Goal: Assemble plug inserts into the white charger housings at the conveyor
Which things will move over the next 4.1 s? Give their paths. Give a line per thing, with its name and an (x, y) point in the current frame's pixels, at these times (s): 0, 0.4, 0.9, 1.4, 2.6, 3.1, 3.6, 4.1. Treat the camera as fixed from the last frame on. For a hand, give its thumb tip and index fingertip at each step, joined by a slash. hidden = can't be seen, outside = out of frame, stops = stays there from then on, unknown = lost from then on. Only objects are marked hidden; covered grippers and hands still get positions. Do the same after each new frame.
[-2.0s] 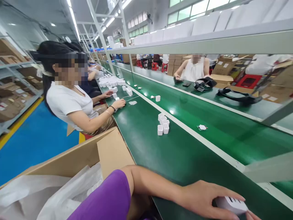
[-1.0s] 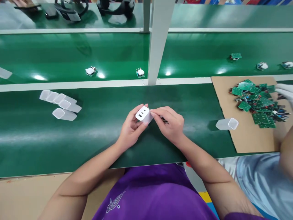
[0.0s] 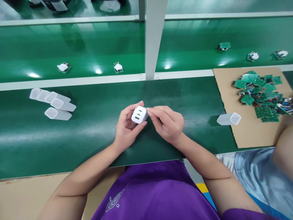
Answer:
white charger housing: (140, 115) (139, 116) (138, 116) (136, 115) (136, 121) (135, 122) (136, 122) (115, 113)
small white tape roll with dark center: hidden hidden (160, 120) hidden (154, 116) (153, 117) (155, 118) (137, 118)
left hand: (148, 124)/(139, 106) (148, 125)/(139, 108) (149, 125)/(139, 108) (148, 126)/(137, 109) (151, 124)/(144, 115) (151, 125)/(143, 116) (150, 124)/(143, 117) (119, 98)/(127, 102)
right hand: (151, 111)/(147, 112) (151, 112)/(145, 112) (151, 111)/(145, 112) (148, 117)/(141, 115) (148, 111)/(146, 106) (147, 113)/(145, 110) (148, 113)/(144, 114) (127, 117)/(123, 108)

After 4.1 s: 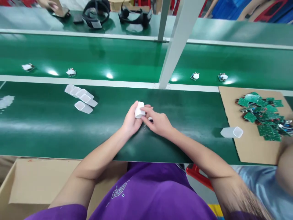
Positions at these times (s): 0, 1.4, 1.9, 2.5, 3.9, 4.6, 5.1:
white charger housing: (140, 110) (125, 75) stops
white charger housing: (83, 108) (93, 109) (131, 95) (159, 114) (155, 115) stops
small white tape roll with dark center: (150, 119) hidden hidden (181, 122) hidden (172, 124) hidden
left hand: (138, 100)/(143, 104) (97, 114)/(88, 101) (127, 98)/(134, 97) (166, 121)/(162, 111) (162, 122)/(155, 108) (163, 121)/(158, 108) (165, 123)/(160, 104)
right hand: (143, 117)/(139, 109) (147, 126)/(147, 127) (147, 126)/(145, 128) (173, 110)/(168, 112) (166, 115)/(162, 112) (166, 111)/(162, 110) (165, 114)/(160, 112)

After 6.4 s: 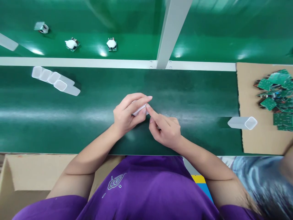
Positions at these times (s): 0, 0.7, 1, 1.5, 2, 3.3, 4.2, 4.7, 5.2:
white charger housing: (140, 110) (139, 109) (141, 111) (146, 116) (145, 113) (117, 91) (129, 94) (144, 102) (143, 113)
small white tape roll with dark center: hidden (170, 124) (161, 107) (164, 111) (160, 112) (174, 108) (173, 111) (173, 112) (173, 113)
left hand: (145, 107)/(153, 99) (140, 100)/(148, 98) (143, 99)/(150, 100) (152, 109)/(158, 106) (151, 111)/(158, 104) (116, 78)/(121, 79) (132, 96)/(130, 80) (152, 108)/(148, 92) (155, 108)/(154, 110)
right hand: (153, 118)/(144, 106) (164, 100)/(156, 99) (161, 95)/(155, 98) (157, 111)/(157, 105) (156, 112)/(151, 105) (166, 98)/(165, 99) (175, 103)/(174, 100) (162, 100)/(161, 101) (161, 105)/(157, 107)

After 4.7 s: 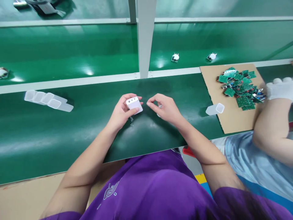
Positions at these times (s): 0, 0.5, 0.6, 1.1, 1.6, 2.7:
white charger housing: (134, 105) (134, 114) (134, 114) (132, 113) (134, 114) (140, 108)
left hand: (141, 109)/(136, 97) (144, 108)/(144, 111) (145, 108)/(144, 111) (143, 107)/(142, 112) (142, 106)/(143, 109) (147, 113)/(142, 99)
right hand: (148, 102)/(149, 103) (147, 104)/(145, 107) (147, 106)/(143, 107) (145, 106)/(142, 108) (146, 105)/(143, 107) (149, 105)/(144, 105)

